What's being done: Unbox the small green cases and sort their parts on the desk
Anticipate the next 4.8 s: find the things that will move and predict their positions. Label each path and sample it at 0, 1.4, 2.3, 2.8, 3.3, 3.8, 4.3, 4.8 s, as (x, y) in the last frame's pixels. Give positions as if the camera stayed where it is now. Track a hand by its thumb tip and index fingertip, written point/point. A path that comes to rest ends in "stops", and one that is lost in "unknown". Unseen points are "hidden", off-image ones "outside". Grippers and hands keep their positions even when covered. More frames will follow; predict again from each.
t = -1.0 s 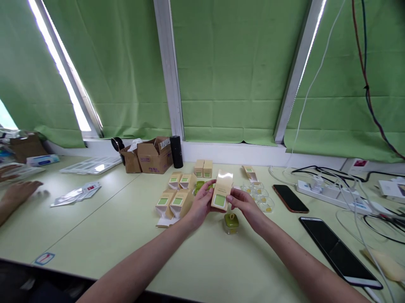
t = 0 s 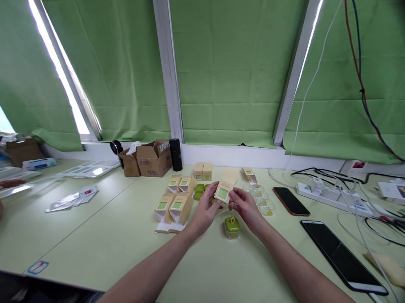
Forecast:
left hand: (224, 200)/(220, 184) (220, 198)/(220, 188) (222, 197)/(218, 188) (223, 198)/(218, 187) (218, 197)/(217, 183) (219, 192)/(221, 194) (217, 191)/(216, 193) (212, 198)/(209, 194)
right hand: (230, 192)/(226, 191) (233, 192)/(231, 190) (231, 192)/(225, 198) (231, 191)/(227, 198) (231, 191)/(228, 197) (229, 191)/(228, 195) (234, 190)/(231, 199) unknown

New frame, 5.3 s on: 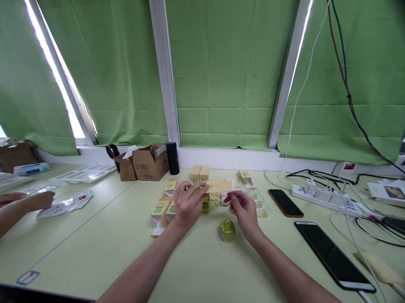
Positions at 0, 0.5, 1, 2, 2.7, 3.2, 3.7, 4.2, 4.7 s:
beige carton with green label: (218, 186) (219, 171) (231, 179) (237, 178) stops
green case lid with yellow ring: (228, 227) (228, 227) (228, 227) (228, 227) (228, 226) (226, 207) (227, 201) stops
clear plastic case shell: (228, 237) (228, 237) (228, 237) (228, 237) (228, 235) (230, 212) (230, 207) stops
left hand: (206, 193)/(204, 189) (217, 167)/(213, 174) (228, 176)/(223, 173) (237, 181)/(236, 175) (235, 241)/(236, 218) (227, 204)/(224, 210) (220, 194)/(224, 202) (219, 199)/(220, 197) (219, 199)/(220, 197)
right hand: (231, 195)/(229, 197) (232, 205)/(229, 209) (235, 204)/(232, 208) (236, 204)/(232, 207) (239, 200)/(238, 198) (231, 204)/(229, 204) (237, 200)/(230, 205) (235, 203)/(232, 202) (229, 209)/(237, 195)

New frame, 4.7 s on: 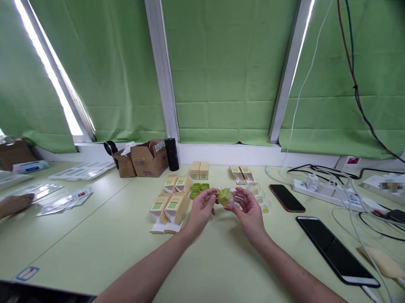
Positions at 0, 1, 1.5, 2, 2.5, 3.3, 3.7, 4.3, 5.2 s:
green case lid with yellow ring: (225, 197) (223, 202) (224, 204) (222, 202) (206, 192) (208, 193) (210, 194) (216, 201) (228, 200)
clear plastic case shell: (231, 200) (231, 202) (232, 204) (231, 202) (230, 194) (251, 206) (251, 206) hidden hidden
small white rounded block: hidden hidden hidden hidden (212, 192) (214, 194) (216, 195) (221, 201) hidden
left hand: (217, 195)/(219, 192) (219, 200)/(217, 201) (219, 203)/(221, 202) (217, 200)/(218, 202) (205, 187)/(202, 191) (207, 188)/(204, 193) (209, 190)/(205, 195) (216, 201)/(214, 202) (212, 192)/(211, 203)
right hand: (228, 204)/(237, 191) (227, 211)/(229, 193) (227, 212)/(229, 194) (227, 211)/(230, 192) (236, 202)/(235, 201) (254, 205)/(254, 209) (260, 207)/(255, 207) (233, 208)/(224, 199) (235, 199)/(231, 196)

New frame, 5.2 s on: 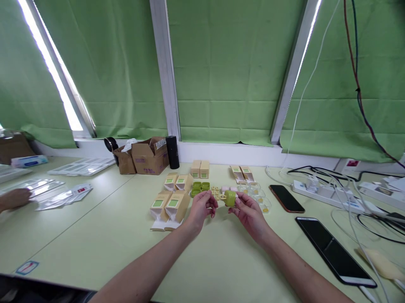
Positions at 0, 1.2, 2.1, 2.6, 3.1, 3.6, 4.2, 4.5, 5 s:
green case lid with yellow ring: (230, 199) (223, 203) stops
left hand: (214, 190)/(212, 202) (227, 205)/(227, 197) (226, 203)/(230, 196) (224, 205)/(225, 193) (225, 208)/(224, 197) (223, 210)/(226, 195) (223, 203)/(228, 196) (221, 201)/(228, 196) (226, 209)/(228, 195)
right hand: (237, 199)/(233, 195) (230, 208)/(226, 197) stops

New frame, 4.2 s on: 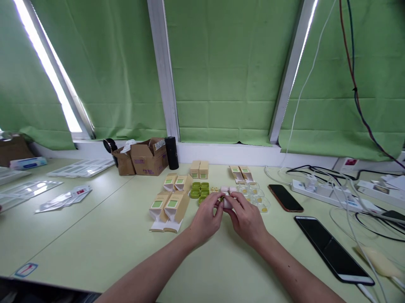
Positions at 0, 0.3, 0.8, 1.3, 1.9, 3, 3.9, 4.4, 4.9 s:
green case lid with yellow ring: (221, 200) (221, 200) (221, 201) (224, 200) (214, 188) (211, 187) (213, 188) (225, 197) (226, 197)
small white rounded block: (227, 203) (226, 201) (228, 201) (237, 194) (241, 190) (224, 199) (224, 203) hidden hidden
left hand: (222, 204)/(227, 196) (220, 201)/(227, 197) (225, 209)/(226, 195) (226, 202)/(224, 193) (214, 192)/(210, 182) (212, 191)/(207, 181) (217, 194)/(209, 184) (231, 207)/(219, 196) (225, 201)/(219, 195)
right hand: (229, 206)/(224, 196) (229, 206)/(224, 195) (229, 206)/(226, 197) (238, 194)/(236, 189) (247, 189)/(240, 186) (232, 204)/(221, 200) (238, 201)/(232, 192) (225, 204)/(230, 192) (228, 205)/(231, 192)

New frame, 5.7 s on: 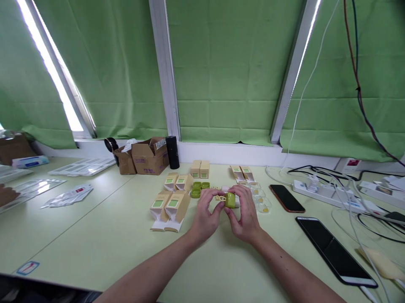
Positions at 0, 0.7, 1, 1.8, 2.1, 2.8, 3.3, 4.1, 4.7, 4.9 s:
left hand: (222, 201)/(224, 197) (222, 200)/(222, 201) (221, 201)/(222, 202) (220, 201)/(220, 189) (221, 201)/(219, 188) (224, 206)/(225, 194) (222, 207)/(226, 197) (221, 205)/(226, 194) stops
right hand: (228, 207)/(229, 193) (228, 208)/(227, 194) (228, 209)/(226, 195) (226, 205)/(225, 191) (229, 202)/(226, 187) (231, 204)/(224, 197) (232, 203)/(225, 203) stops

